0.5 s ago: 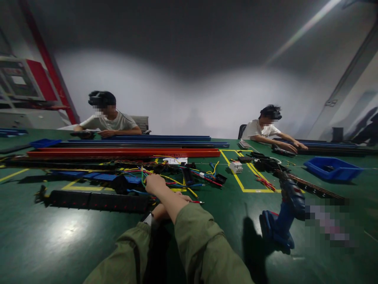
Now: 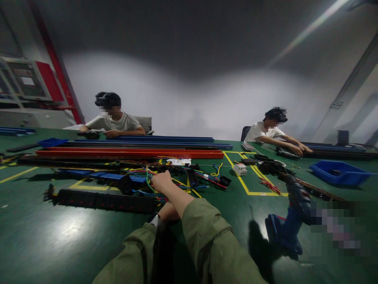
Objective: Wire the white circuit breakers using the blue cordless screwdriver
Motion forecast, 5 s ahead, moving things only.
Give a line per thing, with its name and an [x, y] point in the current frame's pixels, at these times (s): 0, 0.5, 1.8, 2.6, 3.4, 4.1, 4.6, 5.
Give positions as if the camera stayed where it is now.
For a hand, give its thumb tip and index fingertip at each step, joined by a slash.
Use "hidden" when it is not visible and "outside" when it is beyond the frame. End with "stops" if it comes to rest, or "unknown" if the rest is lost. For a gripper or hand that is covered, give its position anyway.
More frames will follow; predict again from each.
white circuit breaker: hidden [188, 204] [185, 201] [184, 201] [179, 207] stops
blue socket strip with wires: [106, 176] [118, 160] [133, 167] [148, 163] [157, 174] [161, 182] [157, 182] [157, 184]
right hand: [156, 185]/[156, 185] [169, 151]/[167, 152] [177, 169]/[175, 159] [199, 148]/[193, 146] [210, 172]/[204, 168] [223, 203]/[216, 199] [244, 172]/[242, 163] [241, 171]/[239, 165]

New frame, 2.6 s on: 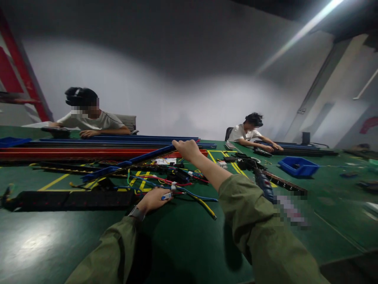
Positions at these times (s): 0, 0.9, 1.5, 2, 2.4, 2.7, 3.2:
white circuit breaker: [167, 196] [161, 202] stops
blue socket strip with wires: [130, 162] [139, 172] [144, 179] [139, 181] stops
left hand: [171, 198]/[171, 198] [172, 186]/[172, 176] [181, 186]/[185, 179] [182, 192]/[186, 181] [186, 197]/[189, 182] [197, 193]/[198, 181] [207, 200]/[206, 199]
right hand: [180, 146]/[176, 144] [191, 168]/[186, 165] [200, 194]/[195, 190] [223, 168]/[222, 160] [221, 167]/[219, 162] [219, 166]/[220, 163] [223, 168]/[224, 161]

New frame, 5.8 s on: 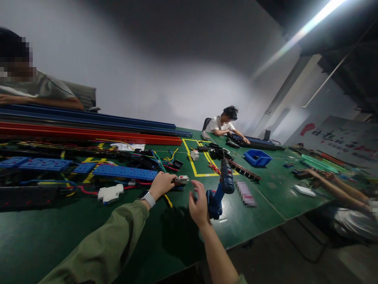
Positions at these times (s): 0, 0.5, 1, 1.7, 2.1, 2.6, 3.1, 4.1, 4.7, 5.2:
blue cordless screwdriver: [220, 191] [219, 190] [211, 197] [195, 224] [194, 225] [194, 225] [193, 225] [194, 226] [194, 227] [192, 221]
right hand: [193, 195]/[192, 184] [216, 189]/[218, 184] [206, 191]/[207, 185] [186, 213]/[186, 207] [184, 213]/[184, 208] [184, 213]/[183, 208] [183, 213]/[184, 210] [184, 213]/[184, 212] [183, 214]/[184, 212] [185, 209]/[186, 200]

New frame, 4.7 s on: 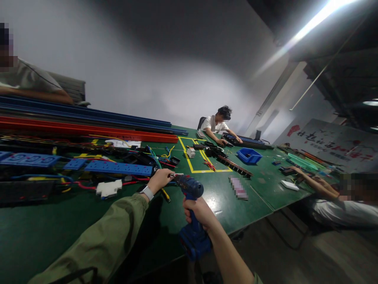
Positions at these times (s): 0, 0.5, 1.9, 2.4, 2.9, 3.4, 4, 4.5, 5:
right hand: [184, 205]/[184, 203] [186, 200]/[185, 193] [179, 199]/[179, 193] [181, 199]/[180, 196] stops

